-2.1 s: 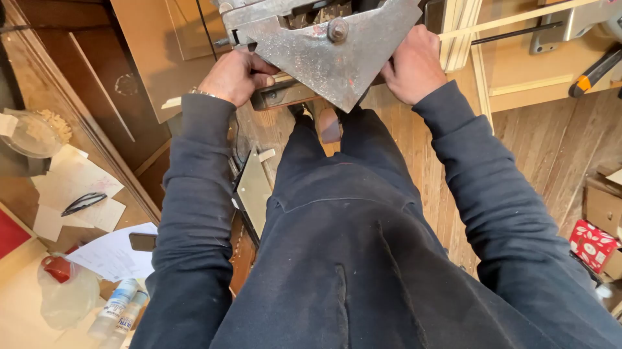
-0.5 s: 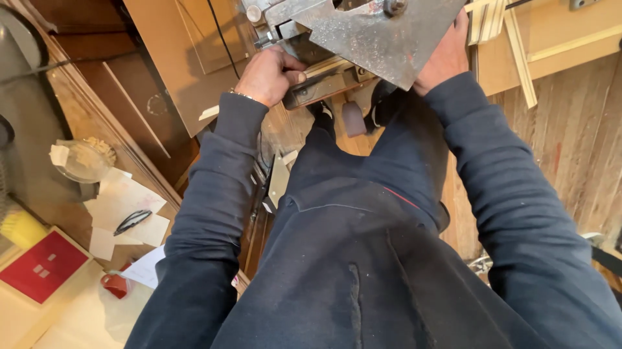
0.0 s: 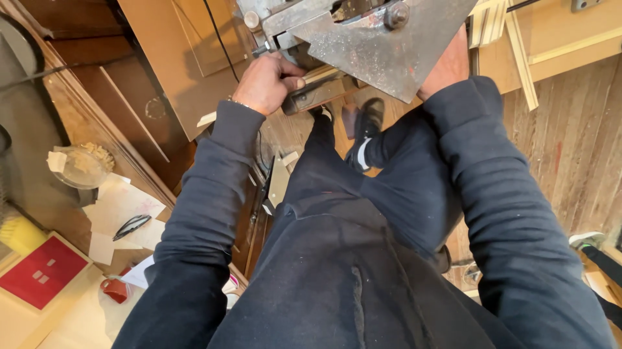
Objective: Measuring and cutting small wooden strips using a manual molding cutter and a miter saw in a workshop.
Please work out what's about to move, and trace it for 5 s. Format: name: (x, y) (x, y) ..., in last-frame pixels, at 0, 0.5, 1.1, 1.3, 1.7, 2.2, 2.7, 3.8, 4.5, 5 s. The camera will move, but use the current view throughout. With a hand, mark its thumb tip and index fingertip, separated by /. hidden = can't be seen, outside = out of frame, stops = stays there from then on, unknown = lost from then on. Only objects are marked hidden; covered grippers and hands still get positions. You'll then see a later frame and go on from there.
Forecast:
right hand: (398, 42)/(403, 24) (407, 47)/(406, 29) (400, 51)/(409, 26) (398, 51)/(408, 27) (399, 53)/(404, 30) (403, 51)/(402, 32) (393, 49)/(397, 30) (403, 51)/(402, 30) stops

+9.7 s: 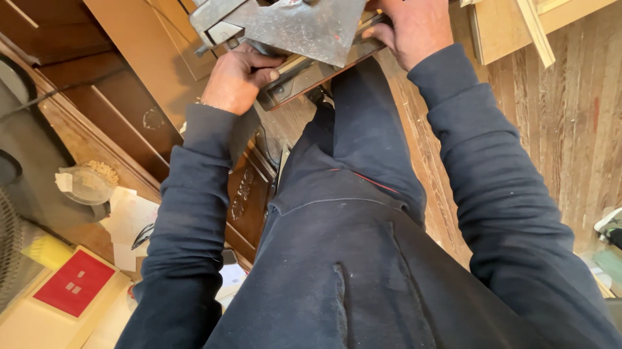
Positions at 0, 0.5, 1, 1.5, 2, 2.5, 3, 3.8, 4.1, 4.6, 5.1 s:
long thin wooden molding strip: (294, 63) (302, 60) stops
right hand: (373, 35)/(378, 7) (379, 33)/(377, 12) (382, 32)/(378, 14) (379, 35)/(377, 13) (379, 34)/(378, 10) (386, 22)/(387, 6) (381, 22)/(383, 7) (382, 26)/(384, 8) stops

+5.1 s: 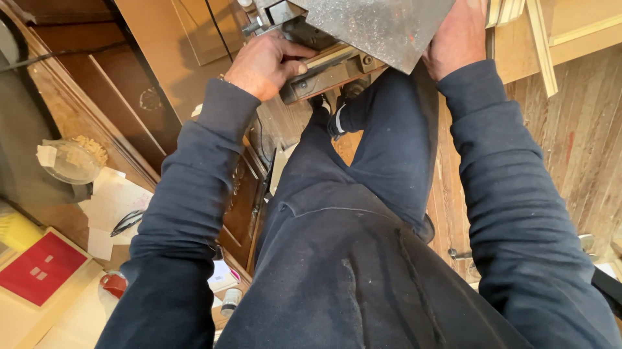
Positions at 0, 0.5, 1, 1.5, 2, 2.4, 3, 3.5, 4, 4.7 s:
long thin wooden molding strip: (332, 54) (332, 50) (343, 30) (351, 23) (352, 21) (353, 17) (353, 16) (356, 16) (355, 16) (361, 16)
left hand: (304, 68)/(311, 50) (296, 61)/(307, 51) (290, 41)/(306, 26) (302, 32)/(312, 17) (306, 44)/(309, 21) (308, 37)/(308, 20) (308, 35)/(310, 17) (309, 35)/(311, 15) (308, 38)/(310, 20) (305, 41)/(306, 31)
right hand: (413, 31)/(417, 11) (415, 29)/outside (407, 26)/outside (411, 20)/outside (415, 17)/outside (415, 14)/outside (411, 13)/outside (419, 13)/outside (417, 13)/outside (407, 16)/outside

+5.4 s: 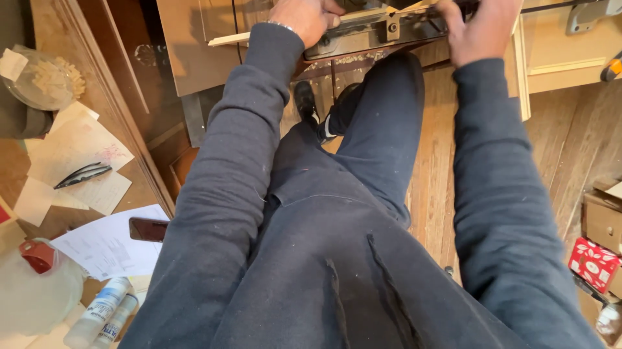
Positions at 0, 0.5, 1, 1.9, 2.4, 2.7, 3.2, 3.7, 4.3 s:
long thin wooden molding strip: (381, 13) (391, 12) (332, 29) (313, 29) (331, 27) (377, 18) (363, 25) (358, 30) (360, 31)
left hand: (338, 18)/(339, 10) (335, 20)/(335, 11) (195, 51)/(190, 45) (213, 52)/(208, 46) (286, 16)/(283, 7) (338, 19)/(335, 17) (339, 27)/(337, 18) (349, 24)/(346, 20) (352, 25)/(349, 19)
right hand: (437, 18)/outside (331, 68)/(351, 11) (330, 71)/(350, 20) (321, 69)/(341, 22) (325, 67)/(346, 18) (326, 66)/(348, 15) (434, 46)/(444, 25) (448, 5)/(454, 2) (441, 6)/(455, 13)

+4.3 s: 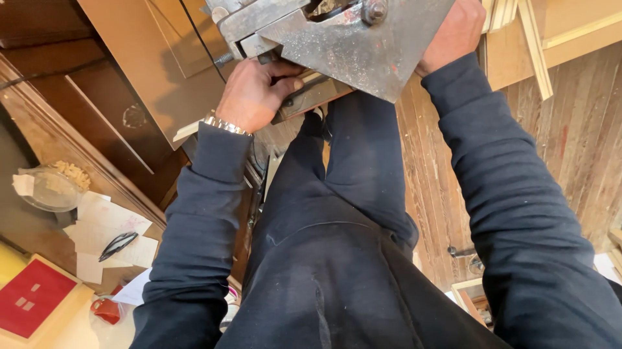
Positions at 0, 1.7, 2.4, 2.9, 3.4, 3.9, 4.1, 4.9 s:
long thin wooden molding strip: (313, 78) (395, 43) (395, 43) (323, 80) (322, 79) (309, 85) stops

